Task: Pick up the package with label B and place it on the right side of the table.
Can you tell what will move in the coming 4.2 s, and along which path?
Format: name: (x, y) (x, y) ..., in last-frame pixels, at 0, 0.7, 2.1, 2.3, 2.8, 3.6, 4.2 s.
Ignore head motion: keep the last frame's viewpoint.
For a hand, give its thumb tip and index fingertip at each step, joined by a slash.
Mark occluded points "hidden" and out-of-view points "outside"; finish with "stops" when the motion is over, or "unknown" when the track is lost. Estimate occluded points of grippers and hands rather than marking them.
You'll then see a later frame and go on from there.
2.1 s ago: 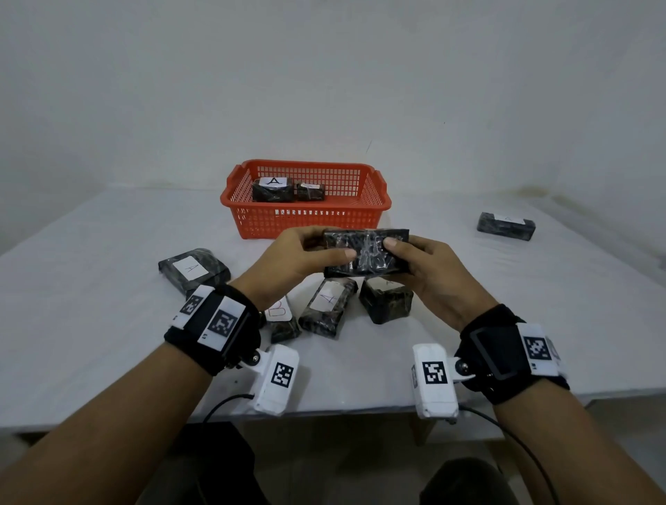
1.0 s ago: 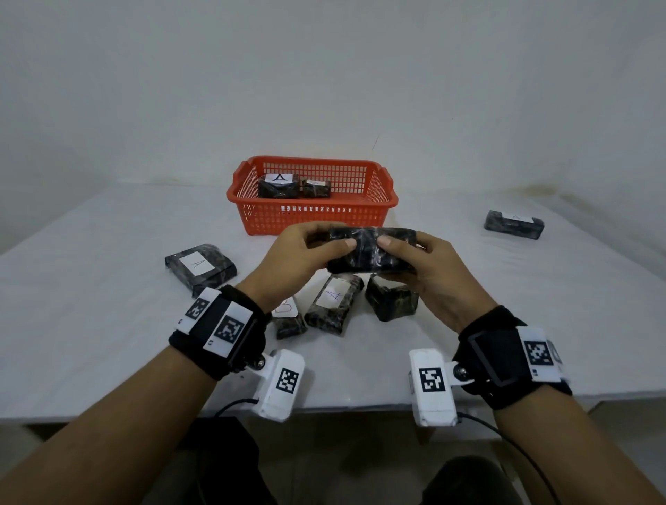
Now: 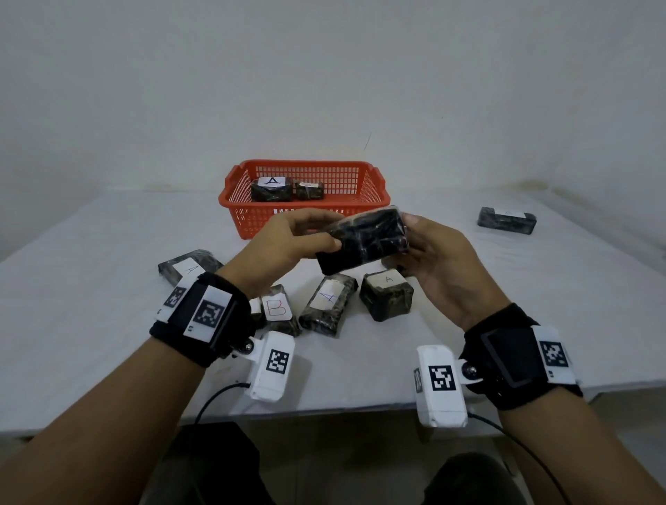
large dark package with label B: (362, 239) (369, 237) (368, 255) (367, 251) (366, 243) (364, 253) (362, 267)
left hand: (338, 245)/(344, 221) (364, 243)/(364, 217) (367, 237)/(358, 209) (362, 239)/(357, 215) (360, 265)/(353, 204) (359, 233)/(366, 253) (379, 231)/(378, 260)
right hand: (406, 219)/(384, 222) (375, 235)/(366, 228) (376, 247)/(373, 227) (375, 253)/(380, 214) (388, 221)/(366, 237) (368, 245)/(362, 252) (389, 240)/(383, 236)

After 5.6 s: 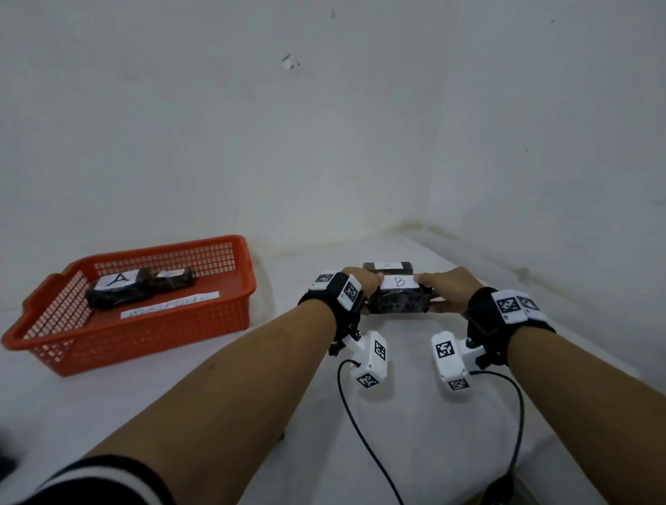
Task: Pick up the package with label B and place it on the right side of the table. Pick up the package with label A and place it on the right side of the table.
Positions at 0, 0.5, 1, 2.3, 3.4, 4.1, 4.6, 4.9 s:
large dark package with label B: (400, 294) (402, 289) (398, 289) (382, 307) stops
flat dark package with label A: hidden hidden hidden (170, 463) (115, 415) (121, 421) (142, 416) (134, 423)
left hand: (382, 275)/(375, 289) (383, 275)/(376, 286) (379, 277)/(372, 279) (186, 494)/(144, 491) (94, 416)/(116, 391) (120, 416)/(137, 389) (123, 418)/(146, 389) (129, 425)/(144, 386)
right hand: (414, 280)/(421, 289) (408, 279)/(420, 292) (411, 276)/(421, 292) (191, 485)/(172, 436) (147, 407)/(157, 378) (145, 405)/(157, 383) (184, 399)/(186, 378) (169, 404)/(182, 372)

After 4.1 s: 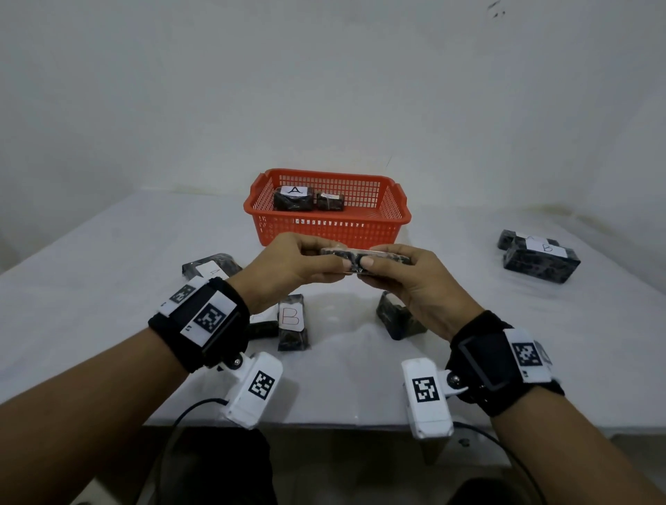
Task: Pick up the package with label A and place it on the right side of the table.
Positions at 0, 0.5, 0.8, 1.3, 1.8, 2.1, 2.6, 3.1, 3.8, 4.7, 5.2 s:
flat dark package with label A: (359, 261) (368, 263) (365, 265) (361, 271) (363, 272) (363, 273) (365, 277) (370, 281) (369, 277) (368, 279) (363, 280)
left hand: (344, 264)/(348, 254) (347, 265)/(353, 256) (351, 270)/(353, 253) (345, 289)/(346, 250) (345, 272)/(349, 263) (343, 272)/(349, 261) (341, 278)/(349, 265) (348, 280)/(354, 270) (347, 272)/(354, 270) (348, 289)/(349, 262) (344, 270)/(348, 259)
right hand: (368, 259)/(364, 253) (382, 269)/(380, 257) (380, 265)/(377, 253) (372, 268)/(367, 262) (376, 264)/(370, 259) (364, 281)/(370, 258) (376, 273)/(371, 261) (374, 292)/(373, 269) (384, 268)/(378, 272) (389, 281)/(382, 266) (377, 275)/(371, 268)

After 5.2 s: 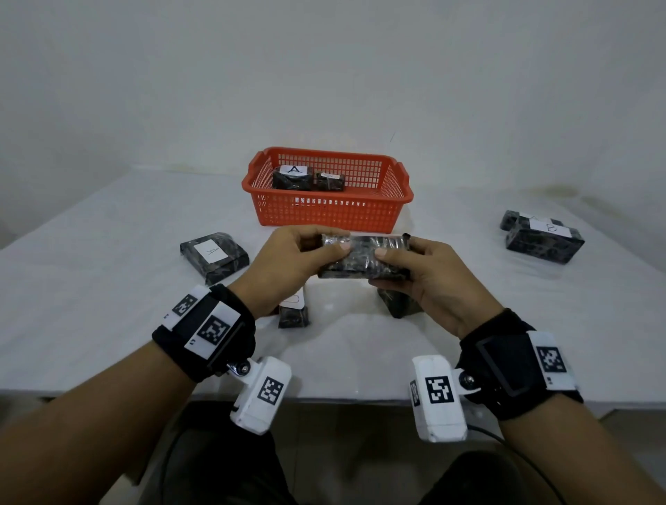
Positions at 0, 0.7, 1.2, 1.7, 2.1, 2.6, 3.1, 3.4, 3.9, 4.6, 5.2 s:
flat dark package with label A: (364, 256) (367, 258) (371, 260) (371, 257) (376, 253) (370, 261) (374, 264) (377, 268) (378, 277) (375, 251) (381, 254)
left hand: (345, 246)/(349, 235) (346, 261)/(349, 244) (362, 266)/(361, 248) (354, 273)/(350, 253) (376, 271)/(366, 240) (359, 264)/(363, 250) (372, 270)/(368, 249) (369, 274)/(368, 250) (374, 303)/(369, 247) (363, 268)/(369, 227) (380, 254)/(389, 251)
right hand: (379, 251)/(373, 245) (379, 265)/(375, 251) (383, 256)/(379, 249) (409, 243)/(387, 241) (392, 237)/(370, 242) (381, 264)/(367, 255) (382, 270)/(375, 248) (394, 276)/(378, 250) (385, 250)/(372, 253) (390, 228)/(373, 239) (390, 239)/(371, 243)

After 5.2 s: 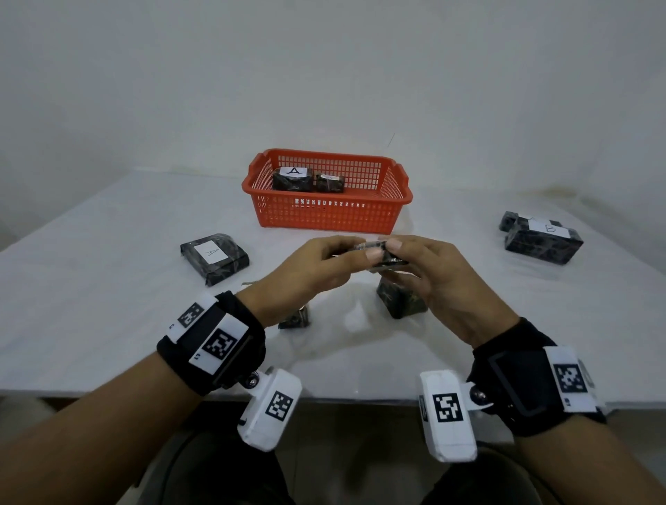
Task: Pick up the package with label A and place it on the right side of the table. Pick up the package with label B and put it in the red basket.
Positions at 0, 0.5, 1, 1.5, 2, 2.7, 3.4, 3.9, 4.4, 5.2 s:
flat dark package with label A: (380, 254) (376, 253) (381, 261) (369, 242) (436, 255) (557, 275) (551, 272) stops
slim dark package with red B label: (296, 318) (296, 318) (296, 318) (296, 318) (296, 318) (296, 318) (296, 318) (296, 318) (296, 318) (291, 298)
left hand: (379, 254)/(388, 251) (365, 252)/(375, 251) (375, 261)/(378, 252) (355, 216)/(378, 245) (408, 237)/(413, 249) (538, 277)/(531, 273) unknown
right hand: (389, 239)/(370, 244) (386, 252)/(369, 248) (376, 255)/(374, 245) (390, 263)/(386, 238) (471, 250)/(466, 245) (585, 269)/(588, 281) (570, 270)/(592, 282) (601, 251)/(610, 259) (445, 245)/(457, 204) (308, 304)/(293, 274)

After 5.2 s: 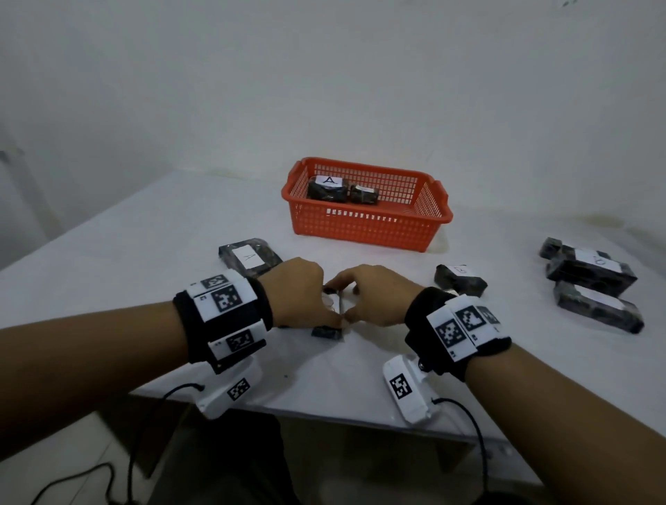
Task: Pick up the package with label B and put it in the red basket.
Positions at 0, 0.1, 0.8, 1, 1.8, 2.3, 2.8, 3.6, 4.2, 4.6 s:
slim dark package with red B label: (329, 312) (330, 311) (356, 290) (361, 284) (395, 263) (397, 259) (402, 260) (398, 266) (405, 270) (402, 270)
left hand: (345, 318)/(310, 304) (342, 315)/(315, 303) (353, 309)/(352, 292) (358, 297)/(358, 291) (382, 265)/(385, 254) (378, 261)/(384, 252) (383, 263)/(391, 253) (381, 274)/(388, 255) (381, 257)/(387, 250) (380, 267)/(387, 256)
right hand: (343, 318)/(328, 286) (341, 315)/(329, 288) (358, 298)/(357, 273) (367, 290)/(367, 269) (407, 263)/(402, 261) (412, 258)/(401, 255) (400, 263)/(397, 256) (399, 274)/(401, 256) (412, 272)/(408, 259) (416, 264)/(410, 261)

